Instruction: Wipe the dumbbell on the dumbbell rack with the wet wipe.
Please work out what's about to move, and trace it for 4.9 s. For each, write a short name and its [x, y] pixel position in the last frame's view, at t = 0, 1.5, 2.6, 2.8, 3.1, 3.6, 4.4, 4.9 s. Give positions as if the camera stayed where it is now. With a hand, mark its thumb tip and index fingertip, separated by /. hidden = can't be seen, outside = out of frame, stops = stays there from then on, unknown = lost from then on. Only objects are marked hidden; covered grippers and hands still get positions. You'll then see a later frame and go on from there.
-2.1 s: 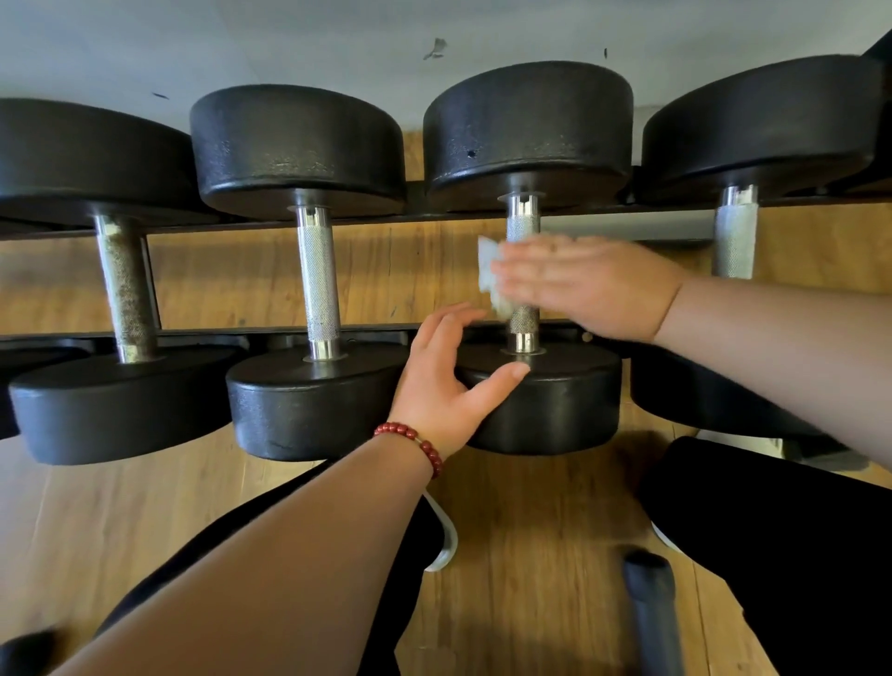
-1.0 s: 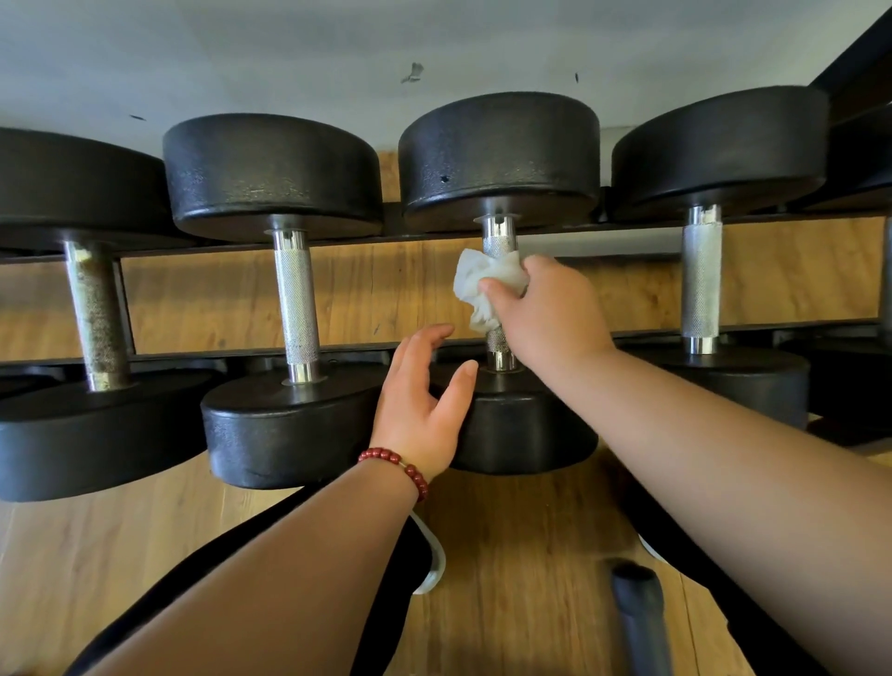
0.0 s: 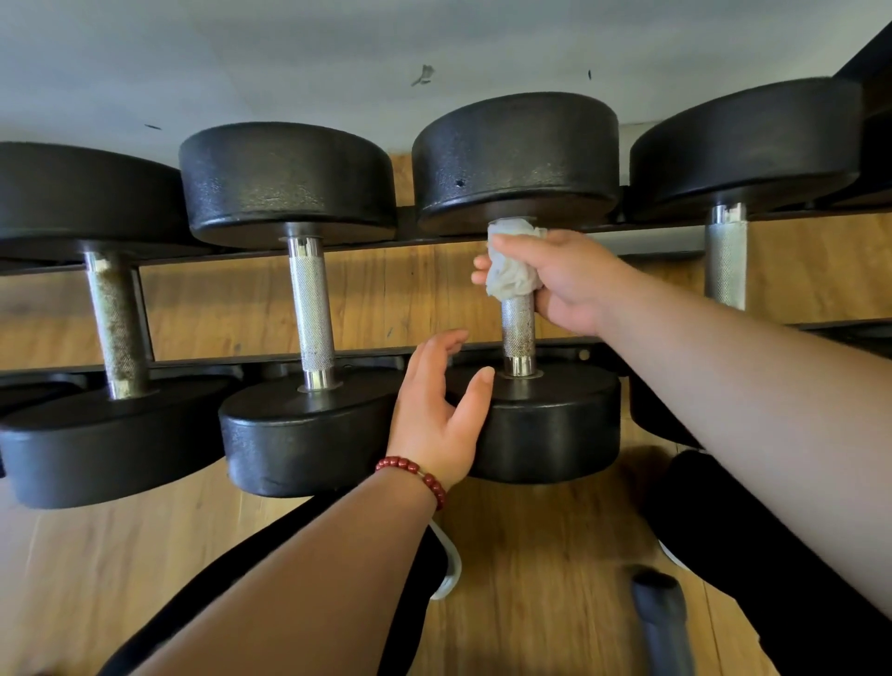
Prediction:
white wet wipe: [511, 262] [525, 351] [525, 343] [530, 342] [530, 340] [498, 343] [490, 344] [509, 347]
right hand: [489, 243]/[484, 245] [494, 370]/[506, 358] [493, 347]/[526, 334] [508, 351]/[539, 314] [507, 348]/[539, 307] [522, 363]/[487, 347] [548, 349]/[490, 355] [579, 341]/[518, 352]

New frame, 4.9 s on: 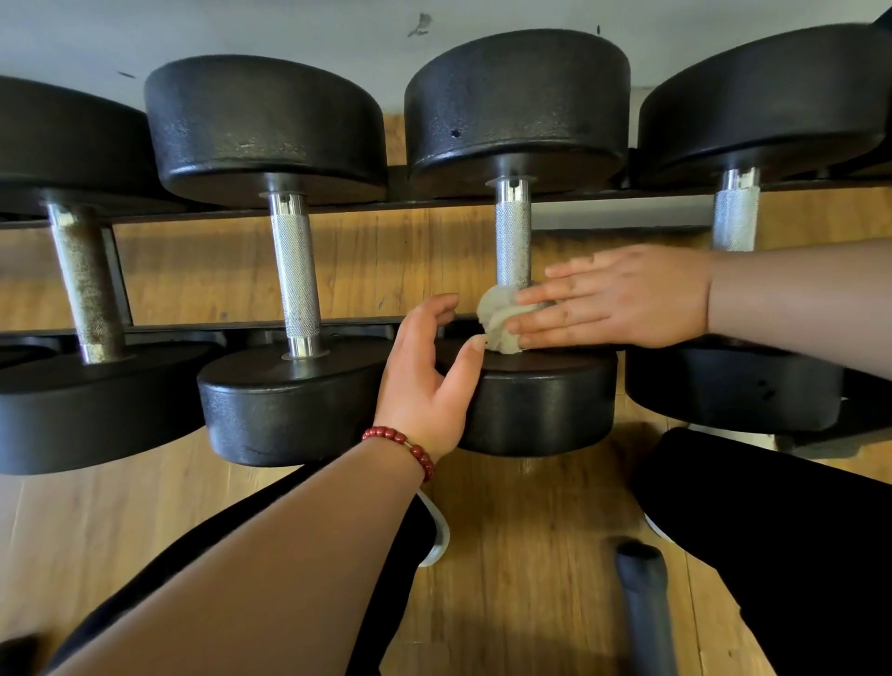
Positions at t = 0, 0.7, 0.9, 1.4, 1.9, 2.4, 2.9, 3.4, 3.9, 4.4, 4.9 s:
white wet wipe: [503, 316] [504, 306] [498, 294] [500, 269] [491, 256] [494, 237] [494, 245] [505, 240] [507, 236] [512, 236] [513, 228]
right hand: [577, 312]/[513, 323] [528, 272]/[482, 287] [534, 296]/[484, 299] [505, 265]/[478, 233] [505, 271]/[480, 230] [536, 254]/[490, 224] [524, 275]/[485, 259] [502, 252]/[510, 247] [470, 204]/[490, 224] [493, 185]/[483, 209] [483, 209]/[490, 214]

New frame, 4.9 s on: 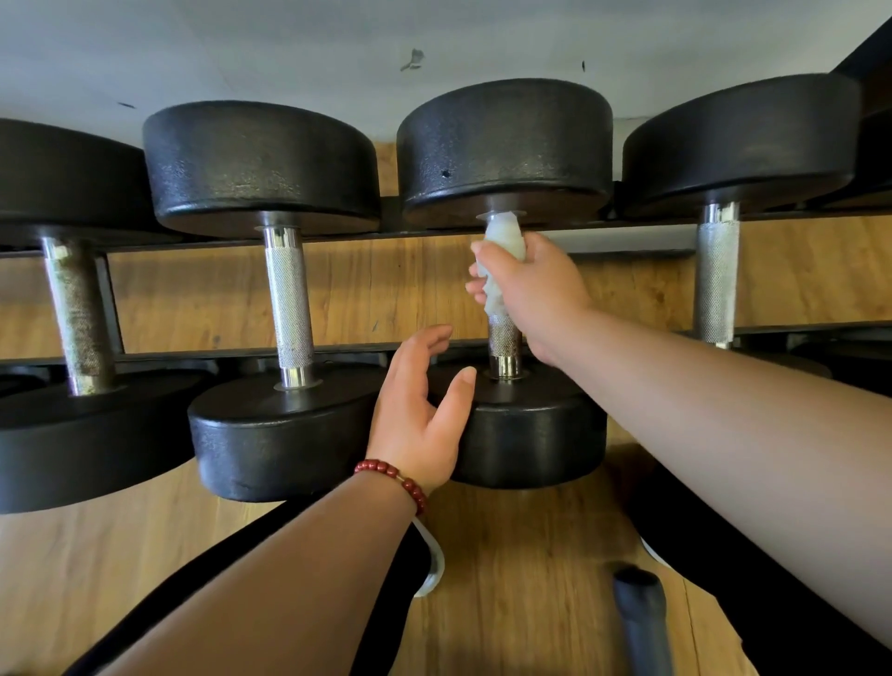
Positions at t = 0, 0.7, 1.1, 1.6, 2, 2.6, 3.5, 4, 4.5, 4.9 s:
white wet wipe: [503, 259] [497, 259] [514, 346] [506, 337] [508, 337] [517, 313] [472, 299] [481, 327] [480, 297] [500, 266]
right hand: [474, 242]/[480, 246] [467, 220]/[476, 230] [456, 338]/[491, 326] [464, 362]/[499, 351] [474, 358]/[505, 337] [501, 321]/[532, 288] [506, 315]/[471, 311] [511, 327]/[479, 321] [498, 315]/[472, 287] [538, 284]/[507, 253]

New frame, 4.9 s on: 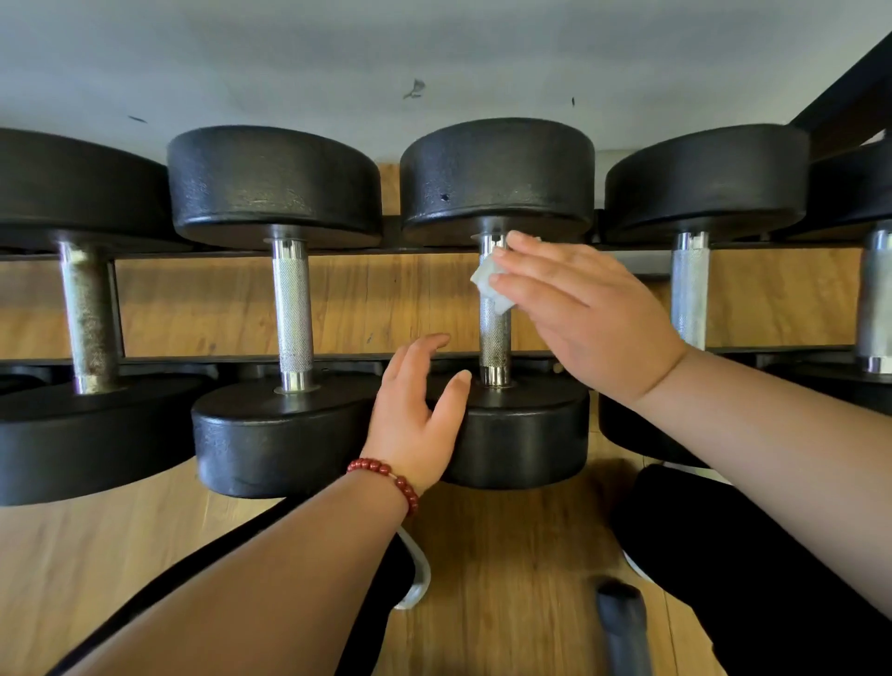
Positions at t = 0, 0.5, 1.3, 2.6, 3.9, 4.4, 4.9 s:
white wet wipe: [492, 282] [455, 185] [498, 223] [508, 423] [469, 595] [322, 390] [244, 254]
left hand: [461, 364]/[451, 328] [472, 340]/[470, 319] [460, 343]/[469, 323] [460, 441]/[450, 378] outside/[302, 533] [254, 470]/[164, 343] [217, 327]/[154, 224]
right hand: [526, 299]/[498, 270] [484, 201]/[461, 169] [518, 276]/[490, 233] [563, 505]/[491, 429] [547, 631]/[455, 547] [409, 449]/[340, 370] [300, 283]/[264, 229]

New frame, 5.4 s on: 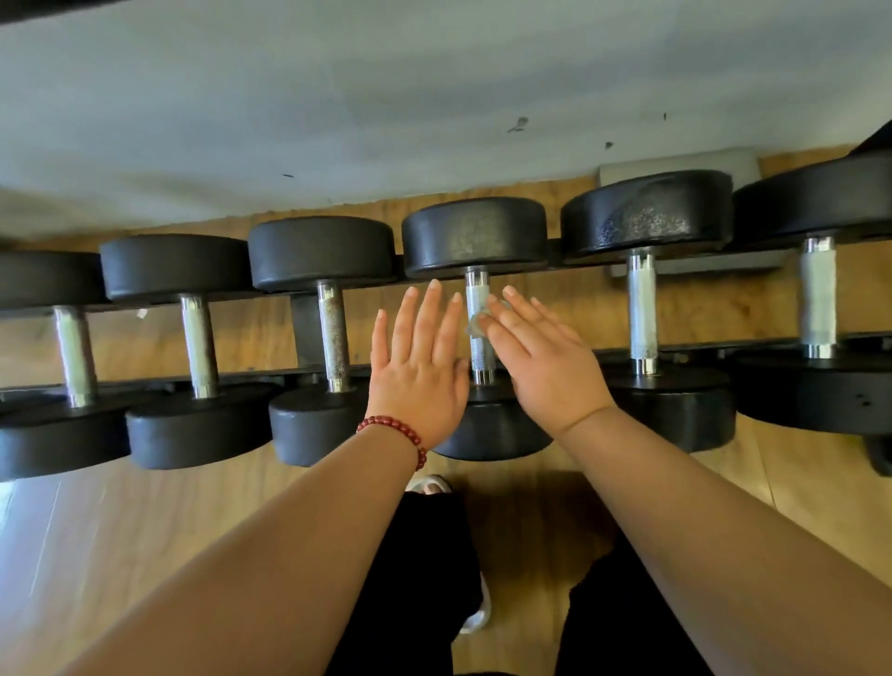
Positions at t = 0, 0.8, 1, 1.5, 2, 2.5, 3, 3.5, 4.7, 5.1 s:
white wet wipe: [484, 319] [486, 330] [483, 320] [489, 305] [486, 288] [479, 282] [472, 303] [458, 297] [466, 337] [464, 341]
left hand: [460, 359]/[447, 296] [454, 381]/[436, 321] [461, 364]/[432, 314] [456, 369]/[441, 317] [451, 367]/[441, 318] [448, 368]/[433, 321] stops
right hand: [507, 341]/[488, 314] [529, 365]/[497, 326] [526, 357]/[492, 320] [481, 354]/[455, 328] [507, 335]/[464, 315] [499, 326]/[457, 309] [504, 339]/[463, 324] [483, 322]/[457, 299] [492, 364]/[460, 351] [486, 363]/[460, 363]

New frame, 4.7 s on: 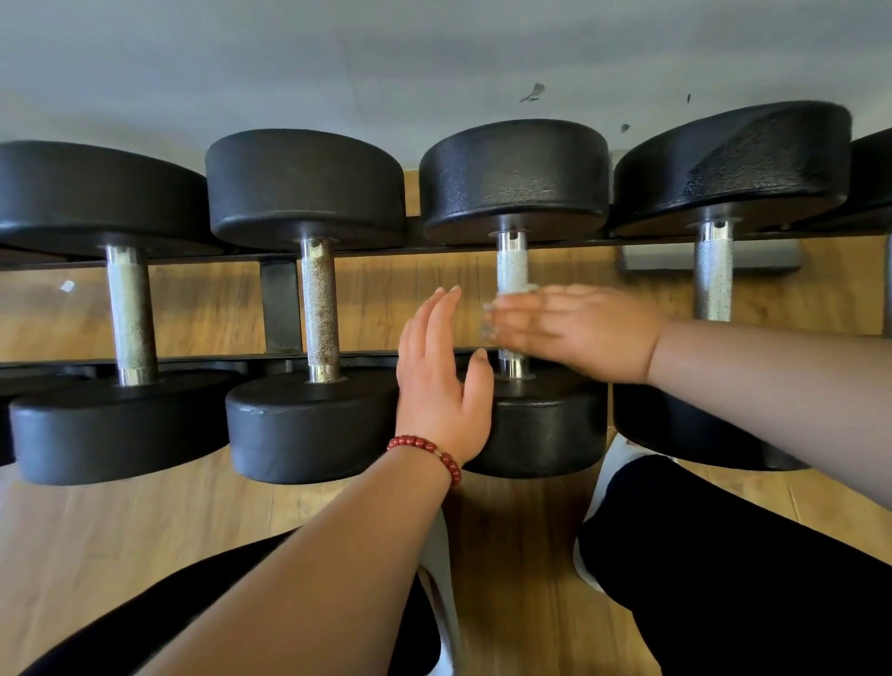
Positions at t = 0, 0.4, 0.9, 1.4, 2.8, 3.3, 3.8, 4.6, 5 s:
white wet wipe: [499, 312] [495, 319] [501, 311] [497, 323] [518, 287] [519, 286] [506, 281] [526, 311] [526, 284]
left hand: [477, 351]/[457, 287] [479, 351]/[458, 287] [476, 351]/[456, 289] [475, 347]/[454, 290] [469, 339]/[451, 292] [468, 338]/[453, 292] [470, 338]/[453, 292] [475, 353]/[453, 309] [476, 352]/[460, 315]
right hand: [534, 348]/[488, 331] [524, 347]/[487, 348] [521, 338]/[486, 323] [531, 342]/[482, 330] [493, 271]/[515, 269] [490, 267]/[517, 265] [496, 241]/[507, 249] [520, 278]/[517, 261] [517, 264]/[505, 250]

